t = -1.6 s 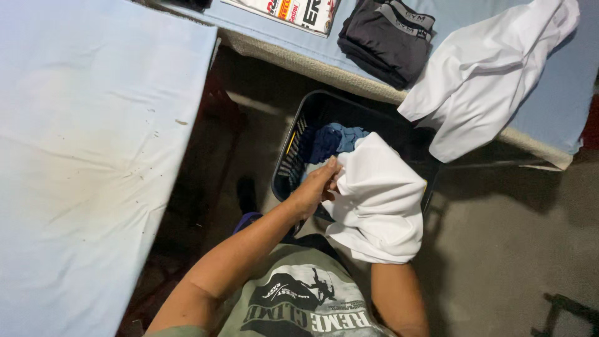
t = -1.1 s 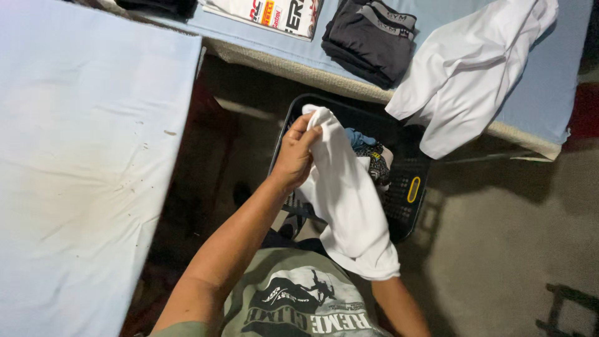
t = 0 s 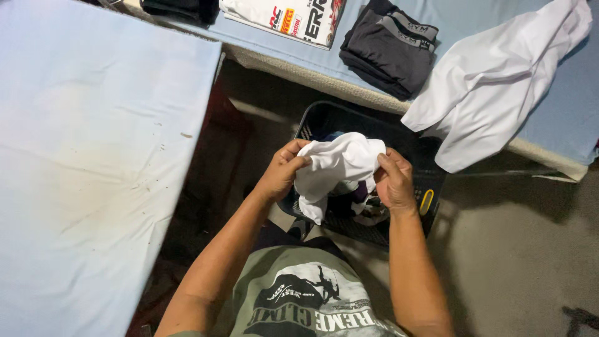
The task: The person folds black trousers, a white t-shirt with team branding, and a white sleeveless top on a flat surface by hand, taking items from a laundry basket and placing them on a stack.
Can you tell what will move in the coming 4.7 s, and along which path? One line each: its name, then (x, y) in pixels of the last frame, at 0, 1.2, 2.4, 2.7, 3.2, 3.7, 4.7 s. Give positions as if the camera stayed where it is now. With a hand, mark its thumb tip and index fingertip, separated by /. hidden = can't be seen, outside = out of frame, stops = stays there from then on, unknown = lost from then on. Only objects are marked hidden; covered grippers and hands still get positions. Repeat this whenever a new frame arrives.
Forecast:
plain white t-shirt: (337, 167) (279, 247) outside outside outside outside outside
left hand: (309, 161)/(318, 150) (211, 231)/(215, 222) unknown
right hand: (377, 157)/(367, 157) (306, 258)/(301, 245) outside outside/(84, 335) (125, 178)/(132, 160) (34, 177)/(43, 167) outside/(6, 128)

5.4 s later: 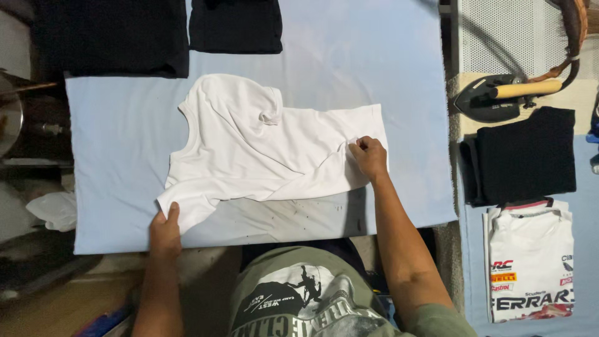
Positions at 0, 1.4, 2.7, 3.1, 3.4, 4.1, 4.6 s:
plain white t-shirt: (273, 150) (278, 155) (271, 131) (270, 142) (272, 130) (287, 123) (288, 120)
left hand: (173, 202)/(178, 201) (138, 219)/(145, 208) (183, 210)/(184, 207) (182, 218)/(170, 221) (194, 114)/(182, 113) (214, 41)/(209, 43) (182, 36)/(183, 44)
right hand: (352, 145)/(357, 149) (431, 205)/(424, 203) (387, 187)/(387, 188) (389, 176)/(391, 177) (363, 90)/(367, 79) (382, 60)/(380, 66) (383, 61)/(386, 63)

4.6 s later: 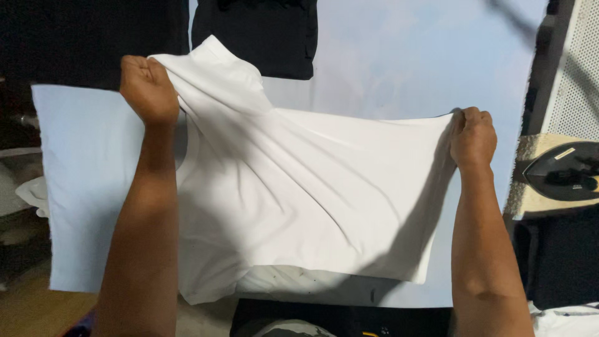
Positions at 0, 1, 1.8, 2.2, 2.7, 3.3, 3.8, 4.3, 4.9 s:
plain white t-shirt: (299, 187) (303, 173) (295, 170) (278, 184) (286, 188) (285, 206) (294, 202) (309, 205) (294, 194)
left hand: (147, 55)/(151, 69) (149, 48)/(148, 45) (186, 248)/(178, 255) (161, 269)/(156, 270) (188, 280)/(182, 275) (133, 243)/(143, 239) (164, 254)/(162, 247) (184, 246)/(176, 239) (198, 221)/(193, 207)
right hand: (458, 114)/(463, 116) (468, 95)/(472, 87) (421, 273)/(423, 275) (436, 270)/(439, 268) (420, 267)/(434, 264) (446, 266)/(442, 257) (402, 254)/(411, 241) (230, 221)/(229, 205) (215, 206)/(221, 197)

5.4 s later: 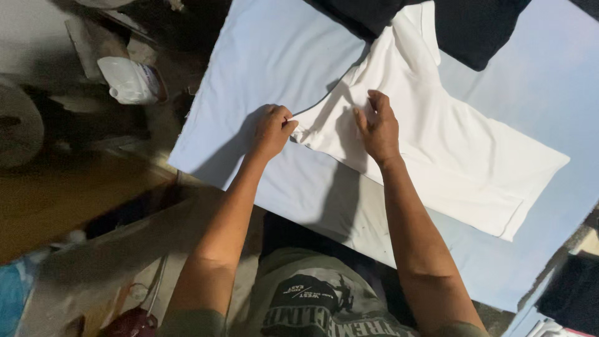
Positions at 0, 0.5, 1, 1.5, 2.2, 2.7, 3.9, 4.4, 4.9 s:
plain white t-shirt: (426, 140) (409, 124) (410, 121) (413, 120) (418, 139) (413, 132) (417, 144) (403, 134) (406, 126)
left hand: (296, 122)/(288, 119) (281, 123)/(273, 124) (278, 106)/(274, 113) (272, 103)/(269, 111) (279, 133)/(272, 124) (296, 135)/(292, 127) (293, 127)/(289, 129) (316, 142)/(312, 130) (335, 145)/(334, 127)
right hand: (358, 110)/(373, 92) (422, 174)/(443, 160) (494, 217)/(498, 222) (509, 204)/(528, 198) (459, 166)/(463, 160) (351, 119)/(354, 109) (353, 176)/(354, 154) (358, 132)/(365, 125) (376, 132)/(382, 120)

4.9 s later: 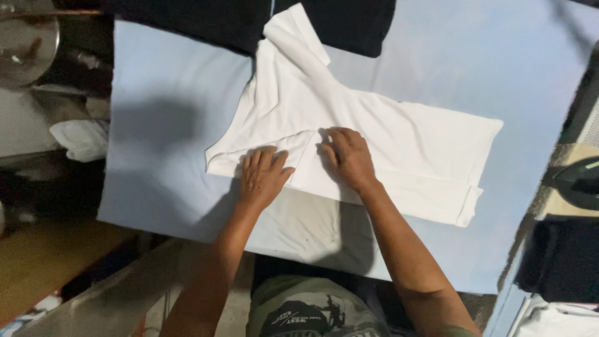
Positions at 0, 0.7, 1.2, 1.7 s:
plain white t-shirt: (356, 136) (351, 142) (354, 140) (344, 180)
left hand: (291, 170)/(285, 153) (274, 36)/(270, 26) (238, 96)/(238, 89) (274, 195)/(268, 188)
right hand: (328, 148)/(331, 135) (472, 122)/(468, 111) (491, 144)/(494, 146) (368, 200)/(375, 182)

